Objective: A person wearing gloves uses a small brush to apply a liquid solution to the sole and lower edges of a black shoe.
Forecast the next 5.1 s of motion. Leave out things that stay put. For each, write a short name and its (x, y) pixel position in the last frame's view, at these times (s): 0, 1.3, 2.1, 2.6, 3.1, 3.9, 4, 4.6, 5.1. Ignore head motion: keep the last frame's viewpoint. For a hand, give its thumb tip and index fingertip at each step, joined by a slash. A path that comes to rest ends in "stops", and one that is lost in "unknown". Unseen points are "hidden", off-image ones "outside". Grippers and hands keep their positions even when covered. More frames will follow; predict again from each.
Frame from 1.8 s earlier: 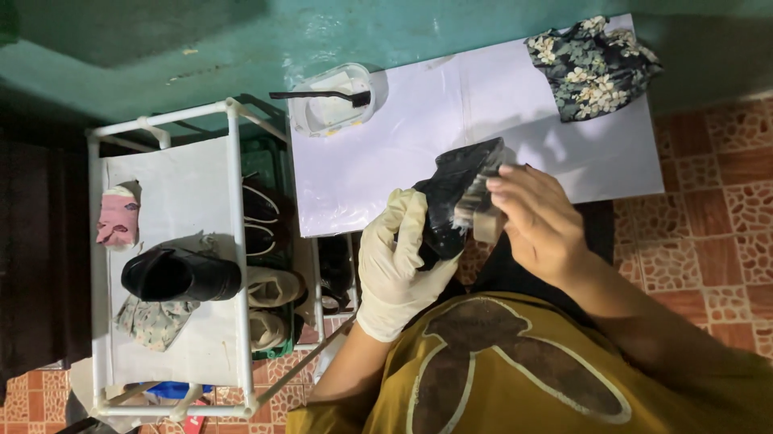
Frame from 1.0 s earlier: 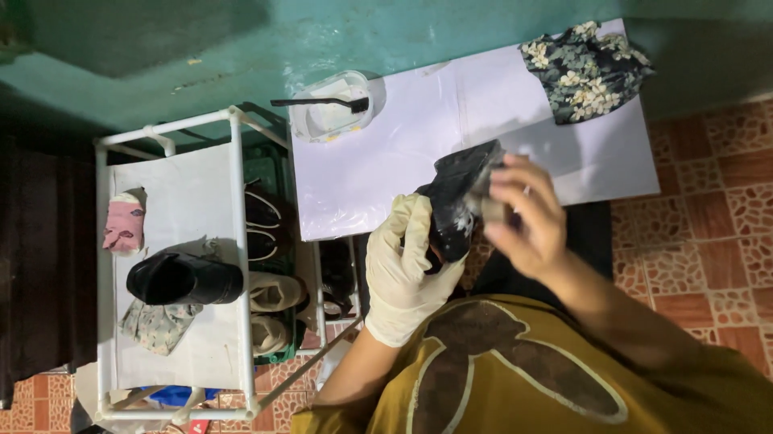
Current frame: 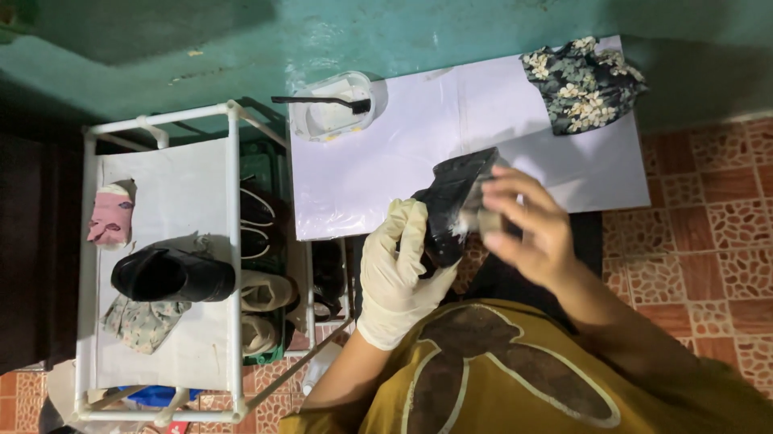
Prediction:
black shoe with soapy foam: (455, 201) (447, 205) (451, 205) (459, 206) (470, 200) (469, 201) (471, 199) (471, 202) (463, 199)
wooden scrub brush: (486, 203) (532, 163) (537, 162) (553, 169) (499, 193) (500, 220) (503, 214) (510, 186) (499, 196)
left hand: (457, 247)/(425, 204) (440, 247)/(406, 193) (448, 243)/(410, 200) (453, 250)/(424, 203) (469, 248)/(442, 204) (475, 247)/(449, 215) (476, 245)/(452, 212) (473, 249)/(447, 211) (460, 251)/(439, 211)
right hand: (478, 233)/(482, 199) (542, 182)/(533, 196) (507, 188)/(566, 145) (533, 198)/(591, 151) (493, 229)/(518, 174) (492, 257)/(511, 203) (497, 256)/(515, 201) (503, 219)/(521, 175) (497, 221)/(513, 173)

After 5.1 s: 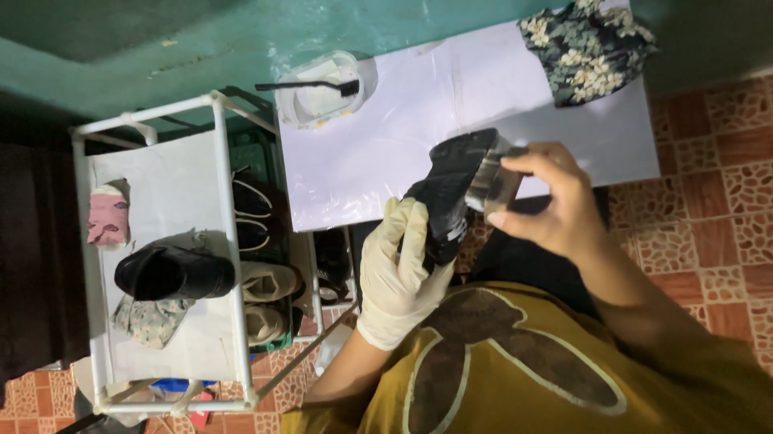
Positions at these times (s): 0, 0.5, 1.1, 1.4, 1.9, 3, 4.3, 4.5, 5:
black shoe with soapy foam: (452, 190) (462, 189) (468, 180) (465, 183) (456, 186) (438, 197) (414, 196) (415, 199) (399, 196)
wooden scrub brush: (493, 182) (502, 191) (513, 178) (505, 177) (493, 178) (507, 138) (505, 118) (495, 123) (498, 124)
left hand: (452, 245)/(426, 206) (468, 239)/(447, 203) (476, 235)/(453, 199) (474, 233)/(441, 193) (467, 227)/(428, 190) (428, 251)/(390, 214) (408, 244)/(354, 214) (410, 246)/(356, 212) (385, 245)/(330, 214)
right hand: (492, 208)/(508, 157) (494, 214)/(505, 158) (513, 199)/(520, 151) (505, 203)/(513, 154) (485, 206)/(497, 152) (497, 157)/(510, 115) (479, 135)/(499, 83) (476, 137)/(500, 80) (476, 151)/(521, 77)

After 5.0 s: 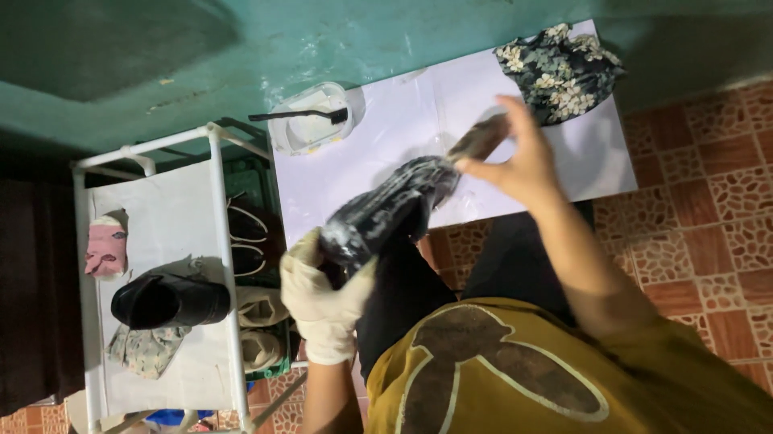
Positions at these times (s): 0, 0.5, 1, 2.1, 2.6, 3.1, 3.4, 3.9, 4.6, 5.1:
black shoe with soapy foam: (386, 212) (368, 218) (328, 230) (276, 253) (297, 250) (344, 202) (345, 174) (343, 186) (399, 180) (410, 175)
wooden scrub brush: (479, 140) (553, 118) (560, 58) (461, 157) (611, 73) (567, 41) (487, 78) (540, 62) (452, 174) (439, 204)
dark floral cloth: (559, 75) (559, 75) (544, 83) (483, 161) (601, 99) (554, 73) (513, 94) (555, 87) (544, 99) (544, 99)
left hand: (375, 260)/(320, 232) (330, 242)/(287, 231) (264, 241)/(242, 247) (202, 280)/(182, 281) (231, 266)/(206, 270) (300, 193)/(258, 190) (338, 167)/(275, 142) (352, 202)/(272, 161) (444, 202)/(343, 160) (378, 189)/(380, 163)
right hand: (460, 166)/(498, 95) (553, 132)/(586, 87) (556, 56)/(566, 42) (451, 173)/(487, 134) (593, 89)/(654, 50) (551, 44)/(598, 26) (472, 99)/(512, 53) (526, 81)/(573, 42) (459, 217)/(524, 121) (430, 231)/(484, 135)

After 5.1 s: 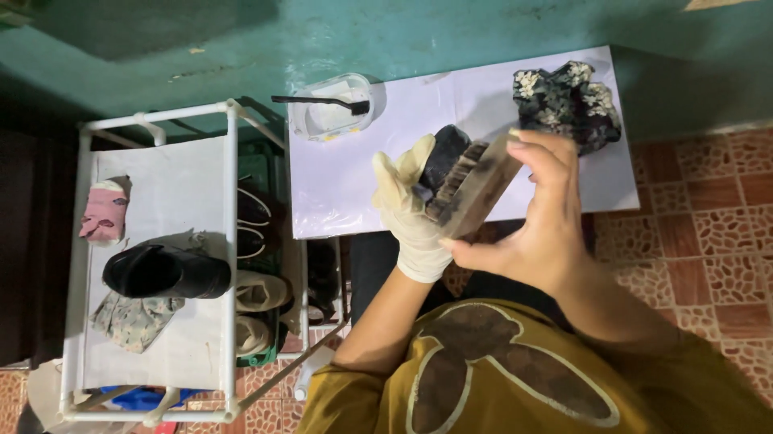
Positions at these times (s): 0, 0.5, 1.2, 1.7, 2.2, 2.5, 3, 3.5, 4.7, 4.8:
black shoe with soapy foam: (442, 163) (433, 168) (387, 169) (377, 176) (379, 171) (373, 169) (361, 154) (370, 164) (371, 154) (375, 152)
wooden scrub brush: (476, 187) (488, 145) (439, 186) (428, 183) (423, 164) (445, 133) (405, 170) (429, 162) (430, 180) (440, 171)
left hand: (409, 173)/(414, 148) (441, 198)/(424, 129) (381, 198)/(366, 128) (374, 208)/(363, 127) (368, 202)/(358, 118) (356, 198)/(351, 113) (347, 180)/(334, 94) (353, 186)/(337, 99) (372, 174)/(315, 109) (376, 173)/(315, 112)
right hand: (462, 215)/(531, 122) (475, 186)/(544, 91) (438, 230)/(478, 152) (410, 228)/(468, 157) (408, 215)/(456, 149) (415, 189)/(477, 116) (397, 206)/(443, 133) (416, 200)/(469, 124) (422, 213)/(465, 154) (427, 206)/(469, 144)

